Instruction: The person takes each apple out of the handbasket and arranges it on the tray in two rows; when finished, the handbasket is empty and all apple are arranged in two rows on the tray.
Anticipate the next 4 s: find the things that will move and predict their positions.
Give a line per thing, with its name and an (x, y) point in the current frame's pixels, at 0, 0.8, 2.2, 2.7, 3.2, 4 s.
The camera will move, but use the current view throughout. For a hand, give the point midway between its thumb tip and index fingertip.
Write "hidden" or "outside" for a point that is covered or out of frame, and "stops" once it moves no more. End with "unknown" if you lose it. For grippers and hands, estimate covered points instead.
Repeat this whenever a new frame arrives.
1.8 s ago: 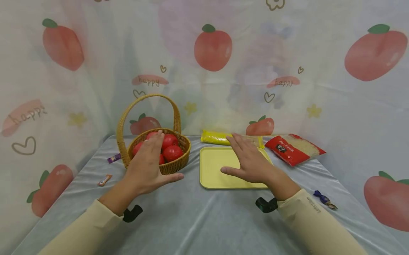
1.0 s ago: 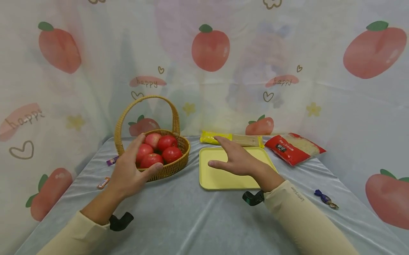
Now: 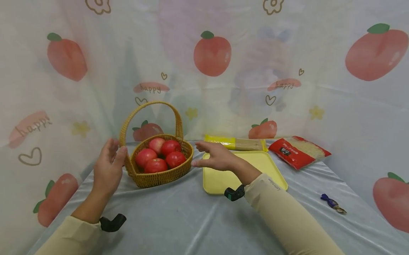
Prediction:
red apple: (176, 159) (176, 159) (174, 159) (173, 159) (173, 158) (175, 151)
left hand: (118, 143) (124, 147) stops
right hand: (194, 154) (179, 154) (173, 161) (173, 163) (172, 160) (174, 149)

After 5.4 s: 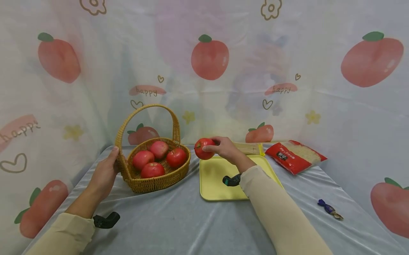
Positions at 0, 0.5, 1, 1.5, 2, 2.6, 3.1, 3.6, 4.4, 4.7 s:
red apple: (204, 149) (208, 157) (207, 159) stops
red apple: (177, 158) (177, 158) (177, 158) (177, 158) (177, 158) (177, 158) (177, 158) (177, 158) (169, 159) (169, 157)
right hand: (205, 146) (209, 154) (207, 155) (206, 147) (204, 143) (195, 145) (182, 148) (174, 151) (169, 157) (169, 159)

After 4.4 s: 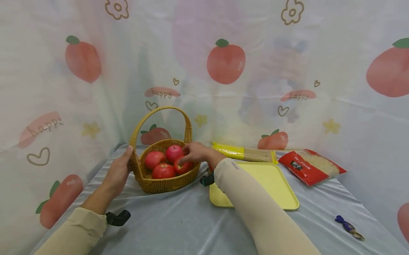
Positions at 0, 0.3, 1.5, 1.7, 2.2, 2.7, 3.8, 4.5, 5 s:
red apple: (183, 165) (183, 165) (183, 164) (183, 163) (184, 159) (190, 158) (219, 157) (239, 160) (239, 165)
right hand: (180, 159) (180, 161) (182, 163) (181, 160) (181, 156) (188, 154) (218, 151) (240, 155) (239, 159)

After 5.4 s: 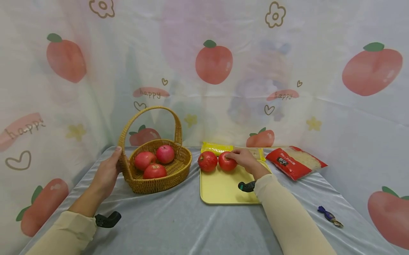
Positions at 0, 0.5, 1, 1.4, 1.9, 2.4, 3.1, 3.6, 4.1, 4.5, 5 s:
right hand: (228, 156) (229, 147) (223, 144) (215, 144) (203, 145) (190, 150) (173, 158) (163, 163) (155, 166) (153, 172) (152, 176)

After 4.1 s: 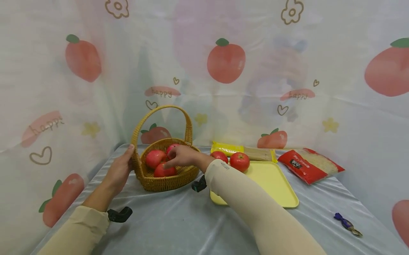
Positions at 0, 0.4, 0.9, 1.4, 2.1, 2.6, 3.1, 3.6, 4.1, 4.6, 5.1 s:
red apple: (165, 171) (164, 171) (164, 172) (166, 168) (171, 160) (177, 162) (198, 164) (215, 171) (220, 179) stops
right hand: (166, 165) (163, 170) (162, 174) (164, 169) (167, 157) (173, 157) (197, 160) (213, 167) (217, 175) (216, 175) (214, 165)

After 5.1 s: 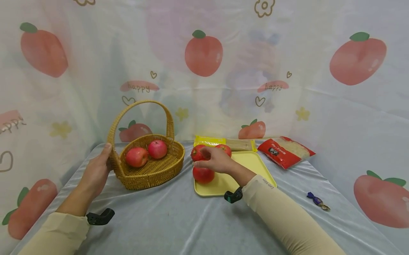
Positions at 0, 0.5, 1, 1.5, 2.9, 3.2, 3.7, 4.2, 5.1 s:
right hand: (197, 159) (193, 154) (180, 149) (169, 143) (153, 146) (152, 148) (153, 151) (153, 150) (151, 144)

